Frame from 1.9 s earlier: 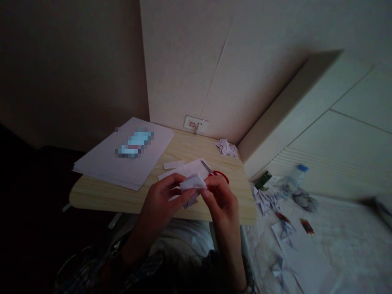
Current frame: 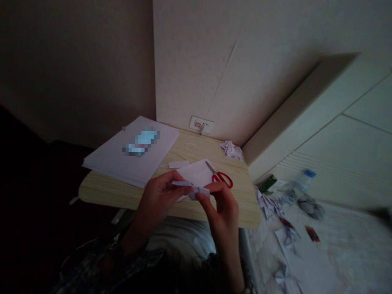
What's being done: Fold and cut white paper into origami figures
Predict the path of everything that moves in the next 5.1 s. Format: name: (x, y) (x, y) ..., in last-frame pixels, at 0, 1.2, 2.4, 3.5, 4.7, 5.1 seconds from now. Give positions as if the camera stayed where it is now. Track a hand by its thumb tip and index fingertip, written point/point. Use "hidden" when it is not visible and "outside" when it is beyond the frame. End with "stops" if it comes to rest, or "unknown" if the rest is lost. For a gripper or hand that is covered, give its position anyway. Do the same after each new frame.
folded white paper origami figure: (192, 190) (199, 192) (193, 178) (201, 124) (201, 118) (203, 118)
left hand: (195, 186)/(187, 190) (200, 194)/(199, 188) (197, 176)/(201, 175) (201, 124)/(202, 126) (204, 117)/(207, 119) (207, 119)/(208, 119)
right hand: (199, 192)/(203, 196) (221, 197)/(208, 197) (203, 179)/(199, 177) (211, 121)/(207, 121) (211, 116)/(211, 116) (213, 116)/(214, 117)

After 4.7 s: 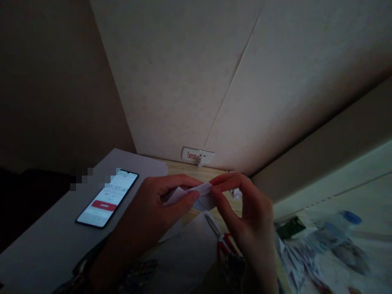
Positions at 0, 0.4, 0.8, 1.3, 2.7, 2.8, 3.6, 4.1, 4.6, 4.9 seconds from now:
folded white paper origami figure: (195, 196) (198, 197) (199, 202) (200, 203) (201, 205) (202, 206) (204, 220) (203, 225) (202, 217) (201, 214)
left hand: (200, 191)/(206, 190) (205, 201)/(208, 196) (207, 198)/(210, 202) (206, 197)/(210, 201) (207, 198)/(198, 200) (209, 198)/(202, 196) (214, 213)/(219, 209) (218, 225)/(219, 208) (216, 214)/(214, 204) (214, 209)/(212, 200)
right hand: (213, 189)/(214, 196) (217, 190)/(220, 200) (218, 192)/(220, 200) (218, 191)/(222, 195) (221, 201)/(226, 193) (220, 201)/(225, 193) (219, 213)/(216, 223) (225, 216)/(217, 228) (218, 216)/(223, 214) (221, 203)/(225, 216)

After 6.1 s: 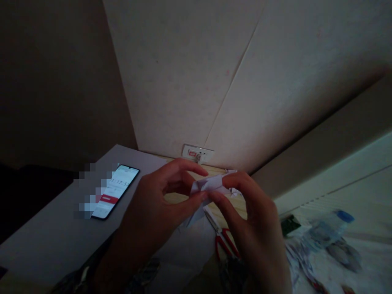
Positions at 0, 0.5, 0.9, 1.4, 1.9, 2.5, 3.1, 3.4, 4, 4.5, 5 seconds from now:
folded white paper origami figure: (203, 194) (203, 193) (204, 200) (206, 195) (208, 196) (208, 204) (209, 201) (205, 197) (204, 200) (200, 192) (194, 181)
left hand: (212, 196)/(205, 181) (209, 198)/(200, 183) (213, 201)/(210, 202) (209, 195)/(204, 192) (209, 197)/(194, 188) (209, 201)/(186, 195) (210, 199)/(191, 192) (207, 198)/(196, 180) (209, 201)/(205, 169) (207, 189)/(198, 157) (201, 176)/(188, 155)
right hand: (213, 190)/(216, 195) (220, 188)/(217, 202) (214, 192)/(216, 200) (212, 191)/(213, 192) (215, 190)/(217, 204) (213, 196)/(212, 199) (223, 189)/(219, 201) (215, 191)/(217, 201) (213, 188)/(214, 197) (208, 194)/(210, 196) (205, 209)/(207, 193)

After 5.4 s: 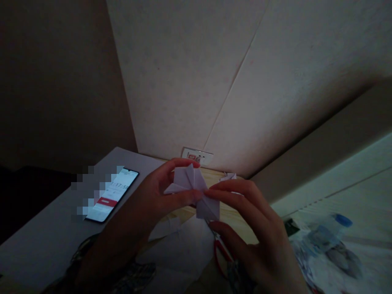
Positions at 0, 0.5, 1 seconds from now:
folded white paper origami figure: (196, 192) (198, 198) (203, 201)
left hand: (206, 190)/(195, 169) (208, 197)/(200, 172) (209, 207)/(202, 174)
right hand: (210, 218)/(205, 197) (225, 213)/(211, 204) (226, 210)/(223, 216)

